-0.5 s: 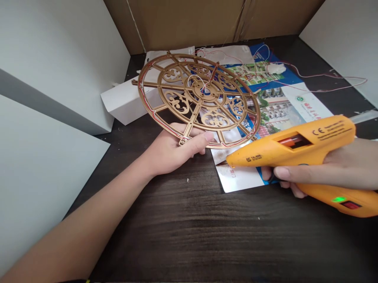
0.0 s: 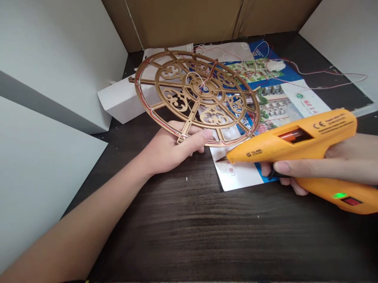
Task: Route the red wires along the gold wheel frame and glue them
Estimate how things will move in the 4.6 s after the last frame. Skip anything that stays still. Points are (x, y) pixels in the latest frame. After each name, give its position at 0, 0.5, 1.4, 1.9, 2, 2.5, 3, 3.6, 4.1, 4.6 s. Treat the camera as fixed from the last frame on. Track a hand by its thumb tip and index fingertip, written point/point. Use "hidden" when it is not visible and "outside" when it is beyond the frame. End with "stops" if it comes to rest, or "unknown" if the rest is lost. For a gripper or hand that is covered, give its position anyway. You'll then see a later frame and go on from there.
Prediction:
left hand: (215, 134)/(205, 154) (209, 126)/(203, 150) (208, 126)/(205, 147) (207, 127)/(203, 149) (207, 128)/(201, 150) (207, 126)/(206, 143) stops
right hand: (269, 166)/(288, 184) (272, 179)/(300, 184) (267, 171)/(293, 186) unknown

